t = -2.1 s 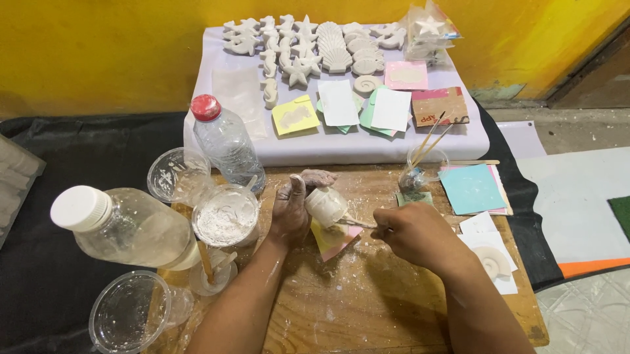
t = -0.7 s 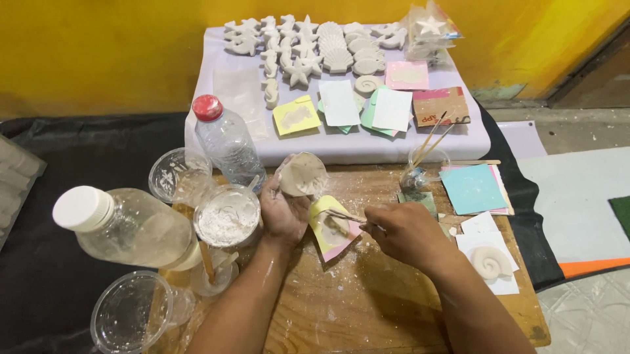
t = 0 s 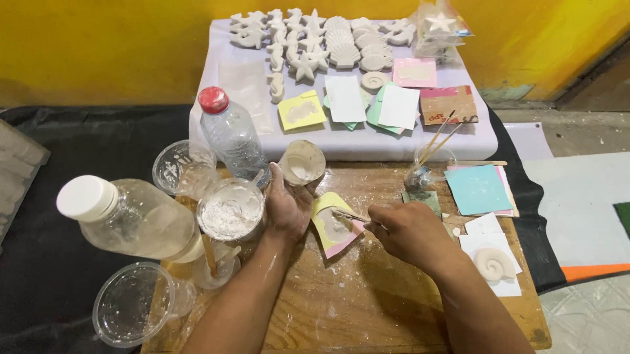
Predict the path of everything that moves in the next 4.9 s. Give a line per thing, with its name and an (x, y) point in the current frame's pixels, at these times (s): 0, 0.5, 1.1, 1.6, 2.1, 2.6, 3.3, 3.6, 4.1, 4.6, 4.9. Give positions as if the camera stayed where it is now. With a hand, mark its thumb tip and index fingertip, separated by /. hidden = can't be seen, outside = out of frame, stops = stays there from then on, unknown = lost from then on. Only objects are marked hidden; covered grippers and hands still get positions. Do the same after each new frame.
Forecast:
small plastic mixing cup: (302, 163) (300, 163) (300, 159) (297, 157) (302, 155) (298, 151) (294, 158) stops
left hand: (273, 169)/(294, 156) (278, 174)/(294, 159) (274, 168)/(294, 152) (270, 168)/(293, 150) (272, 166)/(298, 162) (287, 168)/(285, 154) (317, 177)/(287, 158) stops
right hand: (380, 225)/(371, 221) (378, 219)/(366, 218) (375, 224)/(373, 224) (373, 225)/(379, 230) (364, 230)/(374, 232) (375, 233)/(387, 235) (376, 226)/(386, 228) (378, 232)/(385, 235) (377, 232)/(388, 235) (374, 231)/(379, 232) (371, 228)/(378, 229)

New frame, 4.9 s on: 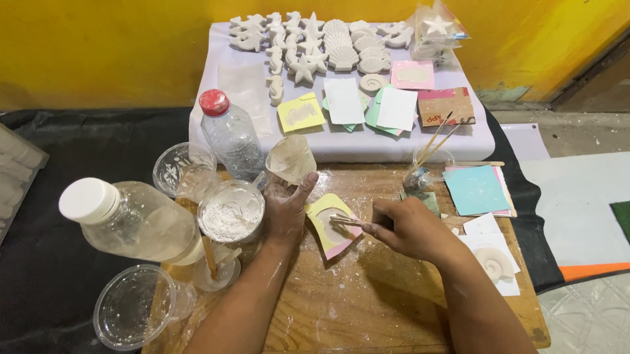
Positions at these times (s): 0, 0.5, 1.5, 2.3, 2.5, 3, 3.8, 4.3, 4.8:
small plastic mixing cup: (291, 160) (299, 165) (310, 173) (294, 175) stops
metal stirring tool with black handle: (358, 223) (360, 222) (343, 171) (306, 154) (305, 156) (298, 153) (304, 161) stops
yellow and pink mold: (334, 225) (334, 225) (334, 225) (334, 225) (334, 225) (334, 225) (334, 225) (341, 219) (348, 216)
left hand: (318, 177)/(290, 155) (320, 181)/(287, 163) (321, 187)/(294, 163) (318, 187)/(283, 177) (314, 186)/(280, 175) (310, 203)/(278, 183) (307, 201)/(275, 188) (318, 208)/(316, 215) (324, 209)/(325, 217)
right hand: (371, 228)/(378, 229) (374, 226)/(381, 231) (360, 169)/(357, 166) (299, 143)/(313, 129) (297, 150)/(305, 152) (292, 149)/(294, 149) (355, 192)/(355, 188) (372, 218)/(369, 228) (369, 207)/(362, 212)

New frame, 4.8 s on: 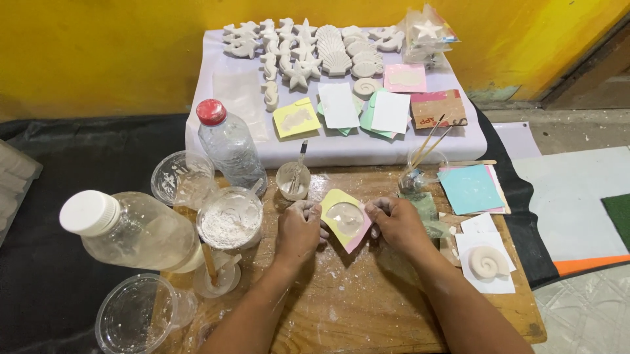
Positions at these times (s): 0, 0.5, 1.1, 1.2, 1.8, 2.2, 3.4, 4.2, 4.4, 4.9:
left hand: (321, 213)/(322, 220) (318, 214)/(318, 216) (316, 213)/(316, 213) (315, 215)/(315, 215) (319, 214)/(316, 211) (319, 212)/(316, 209) (321, 219)/(316, 233) (321, 215)/(321, 225) stops
right hand: (364, 209)/(358, 215) (367, 206)/(360, 208) (366, 211)/(360, 215) (366, 212)/(360, 217) (365, 212)/(360, 214) (366, 211)/(361, 210) (370, 197)/(370, 194) (367, 207)/(365, 200) (366, 209)/(359, 208) (367, 210)/(361, 215)

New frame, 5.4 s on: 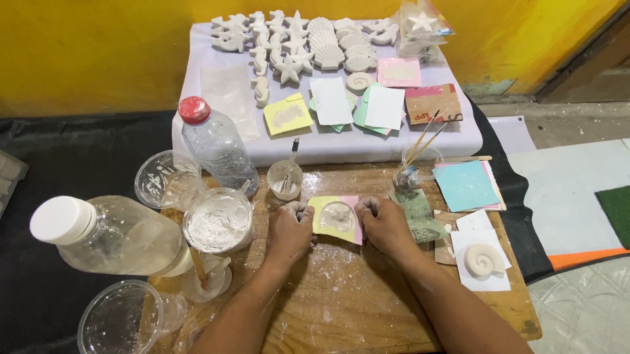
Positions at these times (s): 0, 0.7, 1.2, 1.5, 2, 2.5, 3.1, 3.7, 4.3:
right hand: (363, 210)/(357, 217) (362, 211)/(356, 220) (345, 205)/(341, 196) (330, 221)/(327, 220) (333, 215)/(325, 214) (356, 209)/(354, 207) (333, 229)/(322, 225) (326, 231)/(320, 217) (355, 206)/(347, 203)

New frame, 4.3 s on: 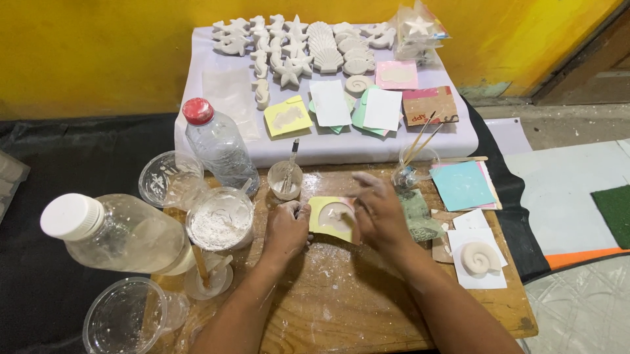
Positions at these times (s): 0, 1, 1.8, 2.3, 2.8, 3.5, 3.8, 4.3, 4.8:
left hand: (310, 212)/(312, 225) (307, 210)/(313, 221) (307, 211)/(310, 217) (308, 205)/(307, 212) (311, 206)/(308, 205) (308, 209)/(304, 207) (310, 206)/(304, 200) (319, 214)/(321, 209) (313, 218)/(315, 213)
right hand: (353, 204)/(346, 202) (363, 206)/(359, 217) (358, 210)/(354, 225) (358, 209)/(357, 223) (361, 207)/(357, 216) (362, 213)/(361, 228) (359, 208)/(354, 218) (359, 212)/(356, 228) (358, 223)/(353, 230)

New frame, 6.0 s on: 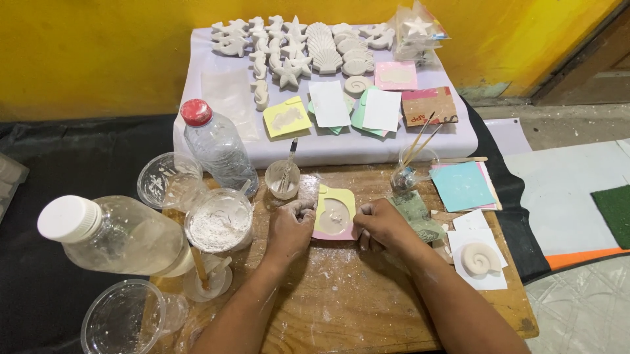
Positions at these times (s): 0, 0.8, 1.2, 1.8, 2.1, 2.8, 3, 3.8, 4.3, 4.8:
left hand: (311, 217)/(315, 210) (311, 220)/(312, 215) (313, 223)/(319, 231) (305, 212)/(308, 222) (307, 208)/(308, 211) (309, 213)/(308, 211) (308, 212)/(315, 217) (307, 217)/(309, 214) (305, 218)/(307, 215) (309, 212)/(309, 209)
right hand: (352, 226)/(356, 234) (357, 216)/(351, 208) (355, 212)/(355, 205) (355, 206)/(355, 220) (358, 206)/(356, 217) (357, 207)/(355, 203) (361, 201)/(360, 189) (329, 248)/(339, 186) (326, 241)/(334, 189) (331, 237)/(338, 189)

